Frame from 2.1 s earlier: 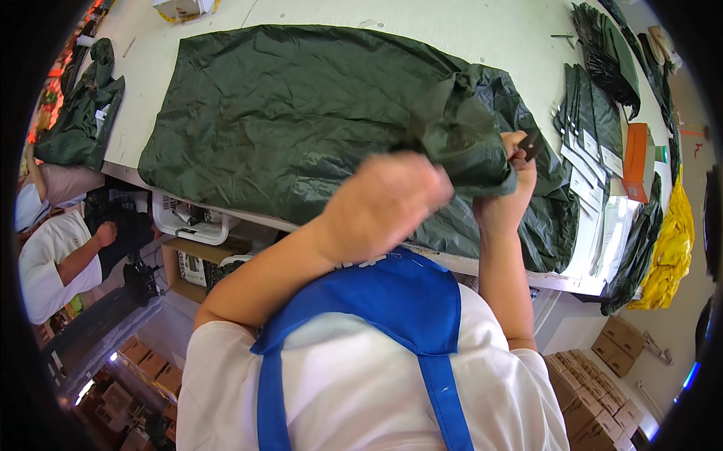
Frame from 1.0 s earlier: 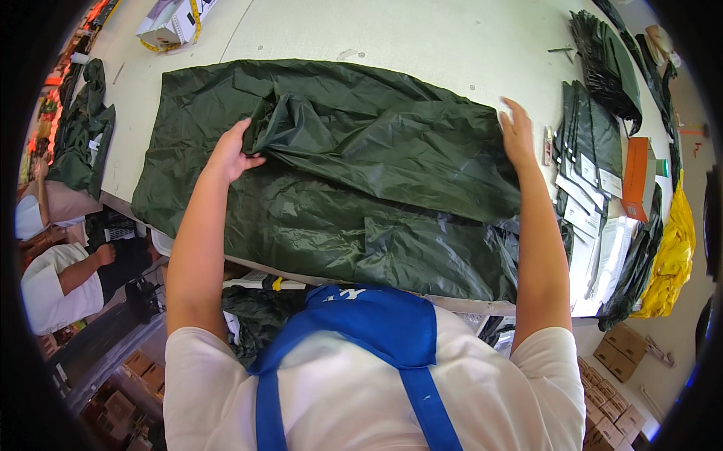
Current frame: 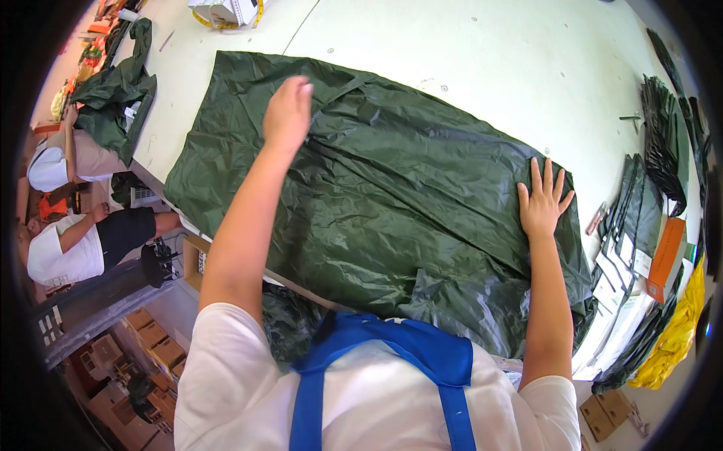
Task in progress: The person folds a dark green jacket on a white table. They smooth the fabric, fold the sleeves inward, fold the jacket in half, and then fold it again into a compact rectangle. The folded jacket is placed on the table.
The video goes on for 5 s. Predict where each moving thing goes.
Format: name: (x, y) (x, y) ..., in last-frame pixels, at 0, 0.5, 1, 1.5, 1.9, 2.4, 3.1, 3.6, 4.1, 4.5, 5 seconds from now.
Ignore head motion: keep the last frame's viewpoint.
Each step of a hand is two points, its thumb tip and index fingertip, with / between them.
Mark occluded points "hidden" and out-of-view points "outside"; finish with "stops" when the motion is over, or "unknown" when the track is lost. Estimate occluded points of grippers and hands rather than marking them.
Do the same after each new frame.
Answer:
dark green jacket: (373, 197) (377, 193) (362, 215) (397, 266) (427, 276) (414, 267) (357, 214) (409, 258) (407, 275) (408, 278) (421, 273)
left hand: (318, 89)/(311, 85) (351, 70)/(346, 64) (313, 95)/(311, 87) (328, 276)/(329, 243) (334, 262)/(343, 231) (344, 264)/(354, 235) (496, 242)/(498, 230) (458, 218)/(455, 221) (448, 256)/(449, 262) (463, 239)/(460, 229) (462, 245)/(479, 233)
right hand: (522, 185)/(536, 161) (531, 186)/(541, 162) (588, 223)/(598, 212) (496, 343)/(496, 330) (585, 306)/(586, 295) (571, 312)/(584, 288) (520, 258)/(528, 249) (508, 271)/(525, 277) (513, 257)/(522, 260) (514, 255)/(521, 257) (578, 292)/(575, 273)

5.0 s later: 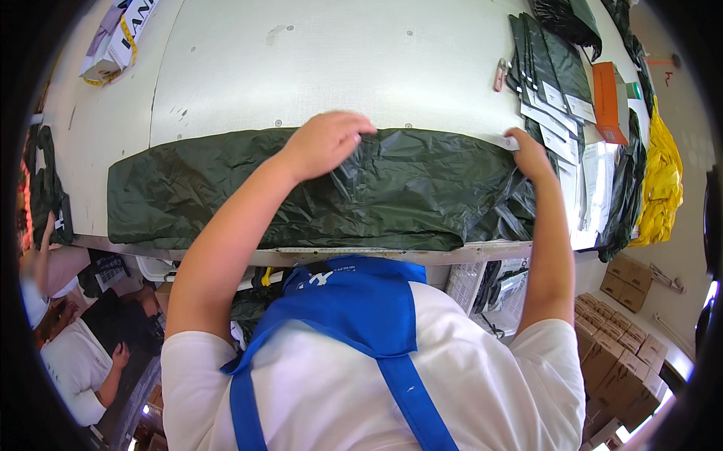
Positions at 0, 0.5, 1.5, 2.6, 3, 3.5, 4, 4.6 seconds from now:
dark green jacket: (339, 194) (331, 212) (254, 187) (513, 176) (480, 187) (461, 194) (443, 201) (447, 204)
left hand: (353, 140)/(366, 124) (341, 175)/(350, 134) (137, 224)/(132, 226) (584, 268)/(602, 225) (369, 259)/(377, 216) (314, 246)/(352, 220) (365, 231)/(369, 197) (354, 226)/(359, 188)
right hand: (520, 152)/(506, 135) (488, 146)/(491, 114) (333, 211)/(348, 169) (329, 247)/(323, 224) (346, 272)/(340, 251) (545, 225)/(543, 223) (543, 228)/(550, 236) (512, 193)/(529, 177)

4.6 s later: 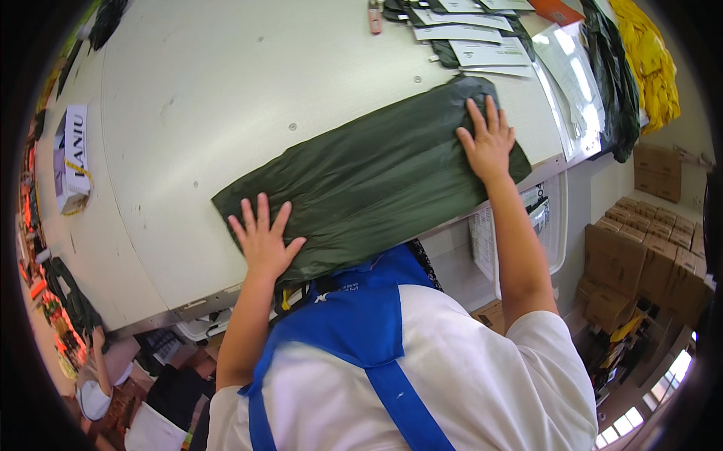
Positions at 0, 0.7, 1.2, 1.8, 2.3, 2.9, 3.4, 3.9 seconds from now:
dark green jacket: (378, 178) (415, 167) (421, 161) (400, 167) (399, 171) (352, 175) (331, 182) (336, 186)
left hand: (300, 238)/(285, 204) (439, 87)/(423, 65) (462, 85)/(477, 83) (447, 90)/(447, 82) (458, 90)/(455, 72) (251, 247)/(226, 230) (248, 250)/(227, 234) (278, 227)/(259, 198)
right hand: (457, 131)/(469, 104) (501, 171)/(495, 164) (513, 170)/(507, 162) (483, 157)/(483, 163) (470, 122)/(483, 123) (481, 113)/(487, 118) (481, 110)/(484, 110) (451, 127)/(451, 100)

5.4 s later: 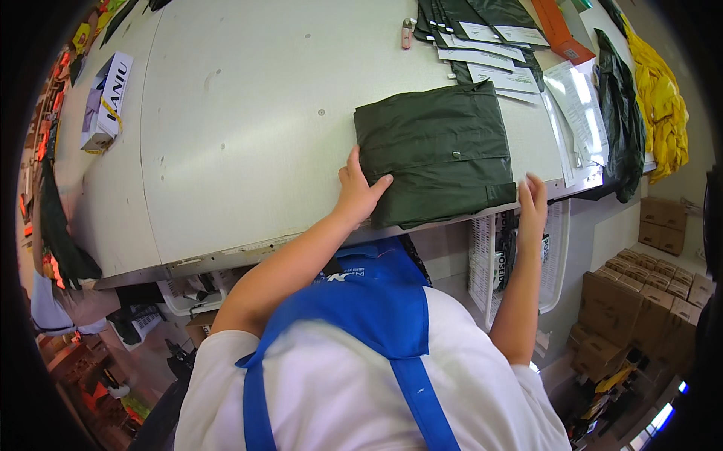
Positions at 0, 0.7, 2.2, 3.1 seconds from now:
dark green jacket: (435, 154) (360, 135) (330, 162) (318, 230)
left hand: (389, 177)/(358, 152) (355, 186)/(344, 170) (370, 199)/(367, 206) (282, 210)/(286, 201)
right hand: (511, 186)/(506, 182) (391, 193)/(384, 197) (383, 173)/(377, 145) (382, 251)/(371, 202)

